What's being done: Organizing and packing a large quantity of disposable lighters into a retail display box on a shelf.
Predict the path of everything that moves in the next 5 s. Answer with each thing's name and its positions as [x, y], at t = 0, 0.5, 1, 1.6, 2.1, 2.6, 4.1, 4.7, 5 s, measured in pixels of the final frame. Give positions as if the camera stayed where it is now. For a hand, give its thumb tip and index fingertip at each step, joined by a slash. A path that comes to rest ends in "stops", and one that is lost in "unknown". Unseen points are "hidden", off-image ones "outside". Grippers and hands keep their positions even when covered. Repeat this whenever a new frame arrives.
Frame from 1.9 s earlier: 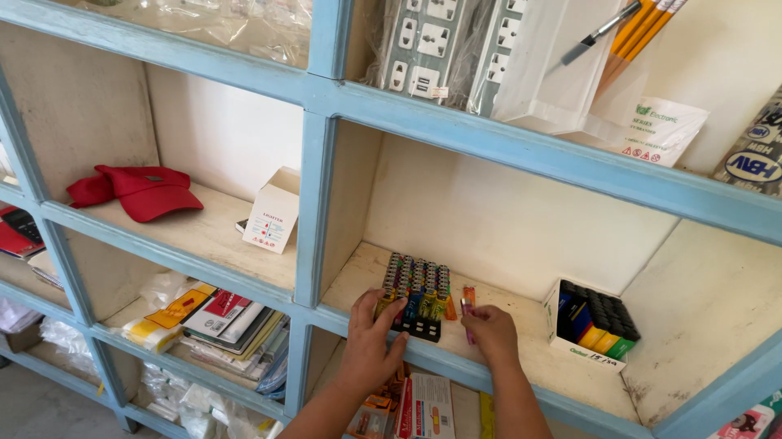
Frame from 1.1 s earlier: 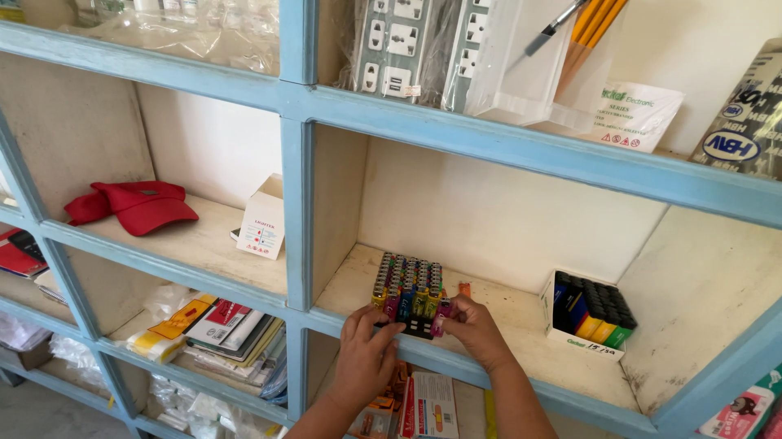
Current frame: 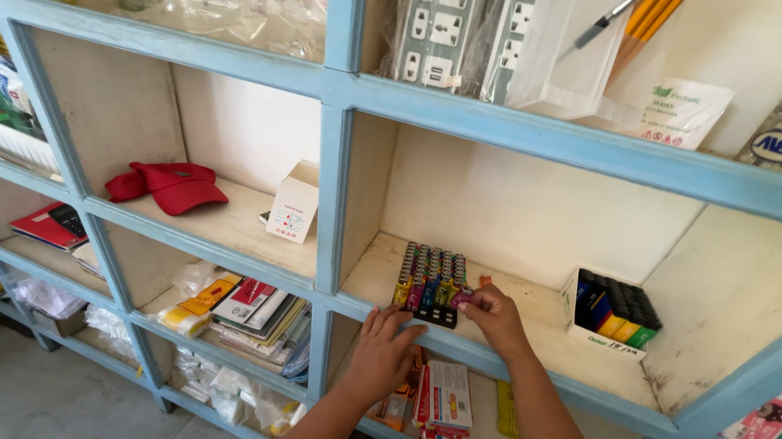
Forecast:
purple lighter: [459, 298] [447, 296] [440, 298] [433, 304] [430, 306] [431, 306] [439, 305] [429, 303] [428, 304]
left hand: [408, 352]/[422, 328] [405, 332]/[422, 306] [415, 315]/[431, 286] [415, 316]/[431, 286] [415, 313]/[434, 287] [415, 311]/[434, 285] [411, 316]/[436, 291] [410, 307]/[432, 283] [413, 307]/[431, 282]
right hand: [460, 306]/[469, 310] [450, 301]/[456, 301] [444, 305]/[447, 304] [434, 313]/[442, 312] [434, 313]/[438, 311] [434, 315]/[439, 313] [434, 312]/[437, 303] [434, 304]/[437, 301] [434, 303]/[436, 301]

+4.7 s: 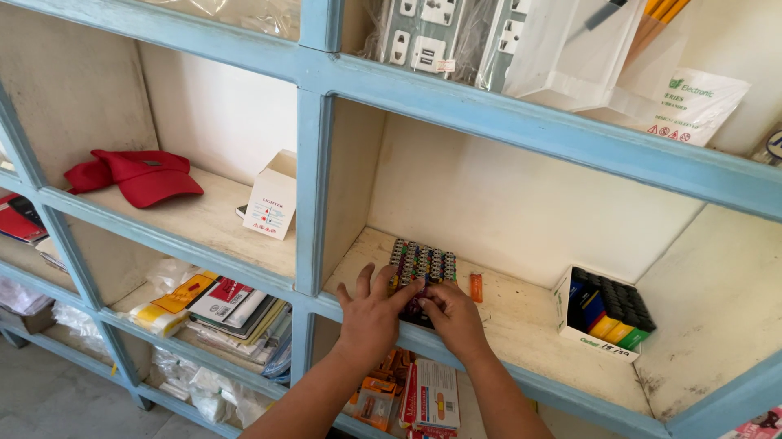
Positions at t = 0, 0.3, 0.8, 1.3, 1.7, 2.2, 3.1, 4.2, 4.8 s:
orange lighter: [475, 288] [475, 288] [475, 288] [474, 278] [486, 266] [481, 277] [444, 298] [433, 296] [432, 303]
left hand: [395, 307]/[419, 281] [399, 306]/[418, 280] [392, 314]/[394, 275] [387, 314]/[393, 284] [386, 313]/[396, 285] [387, 317]/[394, 288] [401, 325]/[422, 293] [411, 314]/[428, 287] [405, 312]/[426, 285]
right hand: [421, 302]/[424, 298] [421, 301]/[423, 298] [490, 273]/[489, 274] [468, 289]/[480, 293] [481, 274]/[483, 275] [476, 282]/[473, 279] [435, 307]/[444, 313] [428, 308]/[426, 306] [444, 305]/[440, 292]

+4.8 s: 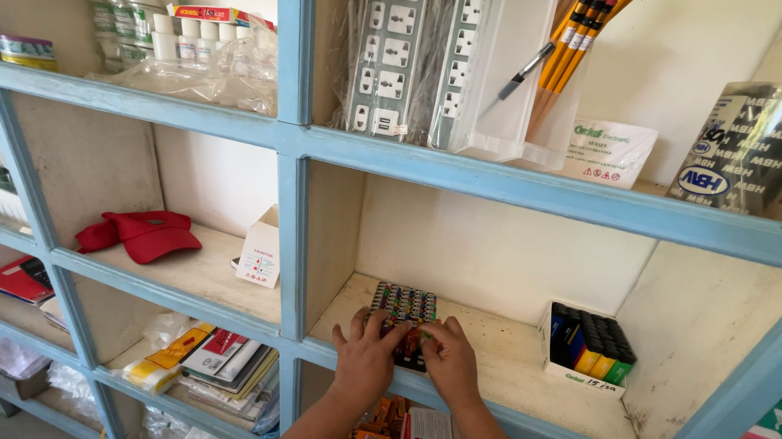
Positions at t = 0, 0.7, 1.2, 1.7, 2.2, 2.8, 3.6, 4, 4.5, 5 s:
orange lighter: [439, 334] [439, 334] [439, 341] [451, 334] [464, 329] [443, 327] [422, 338] stops
left hand: [388, 350]/[406, 323] [389, 359]/[398, 324] [376, 362]/[372, 322] [369, 365]/[368, 333] [369, 367]/[370, 340] [375, 372]/[385, 354] [402, 364]/[412, 325] [406, 362]/[418, 323] stops
right hand: [425, 342]/[421, 329] [459, 332]/[461, 316] [436, 331]/[451, 322] [450, 344]/[457, 340] [462, 324]/[469, 322] [445, 328]/[445, 314] [422, 342]/[424, 333] [425, 344]/[431, 342] [427, 343]/[426, 338] [426, 346]/[432, 342]

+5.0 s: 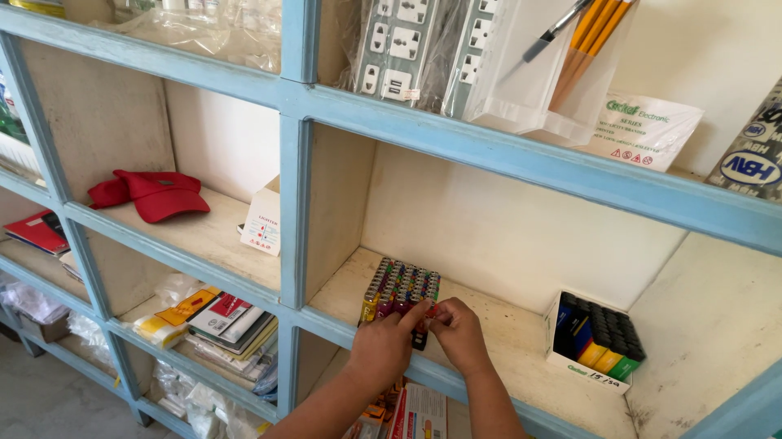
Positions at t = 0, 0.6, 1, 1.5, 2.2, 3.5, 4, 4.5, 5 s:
black tray of colorful lighters: [400, 296] [400, 296] [400, 296] [400, 296] [402, 302] [489, 326] [511, 313] [517, 306] [517, 306]
left hand: [405, 338]/[426, 300] [403, 337]/[423, 301] [400, 337]/[419, 303] [401, 339]/[422, 303] [350, 344]/[358, 316] [457, 332]/[455, 317] [471, 320]/[478, 302] [473, 314]/[484, 291] [474, 313]/[482, 299]
right hand: [428, 323]/[435, 320] [427, 322]/[433, 319] [423, 324]/[430, 324] [425, 324]/[434, 325] [432, 348]/[426, 339] [507, 375]/[513, 371] [526, 359]/[530, 357] [533, 349]/[532, 349] [535, 350]/[533, 349]

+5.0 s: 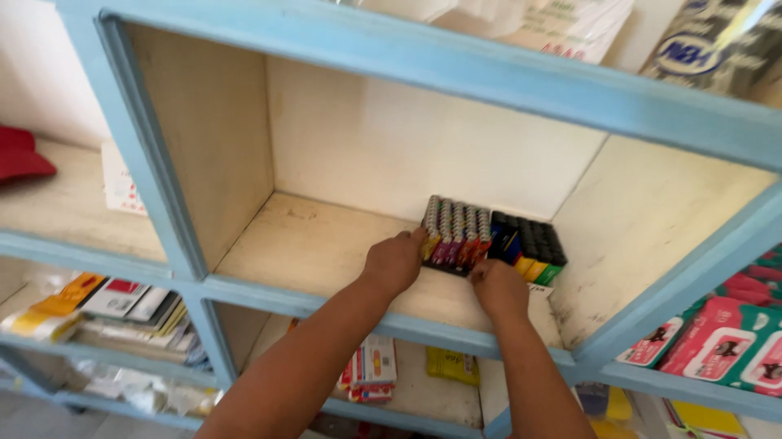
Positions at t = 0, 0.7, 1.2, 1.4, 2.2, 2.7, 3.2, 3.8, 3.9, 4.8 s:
red and white Medicare box: [376, 360] [376, 360] [376, 360] [375, 374] [410, 367] [438, 376] [385, 369] [386, 362] stops
left hand: [413, 252]/[420, 236] [398, 286]/[400, 273] [391, 321]/[389, 307] [370, 342]/[392, 304] [373, 335]/[393, 299] [372, 334]/[394, 301] [373, 331]/[394, 300] [380, 331]/[400, 301] [382, 334]/[403, 302] [381, 324]/[398, 292]
right hand: [475, 277]/[473, 276] [474, 269]/[479, 268] [379, 397]/[379, 392] [367, 376]/[378, 370] [435, 383]/[416, 369] [469, 396]/[444, 376] [372, 380]/[391, 350] outside/[456, 434] outside/[457, 437] outside

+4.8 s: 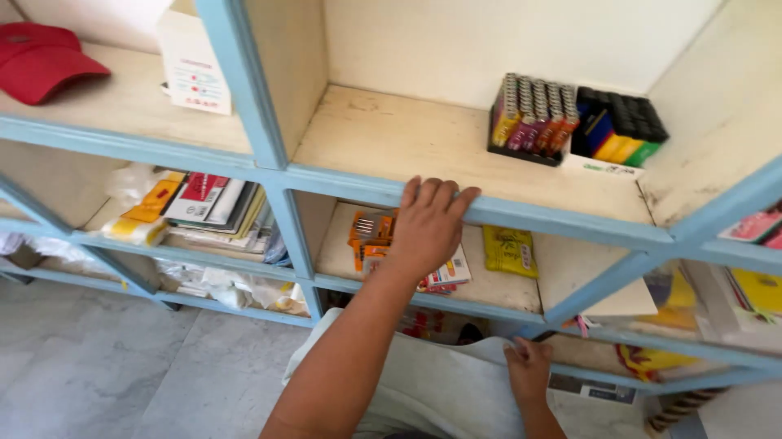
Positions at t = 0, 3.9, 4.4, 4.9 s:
white cardboard lighter box: [194, 61] [164, 50] [42, 59] [264, 358]
left hand: [455, 221]/[473, 187] [227, 99]/[174, 29] [145, 137]/[72, 71] [245, 366]/[233, 332]

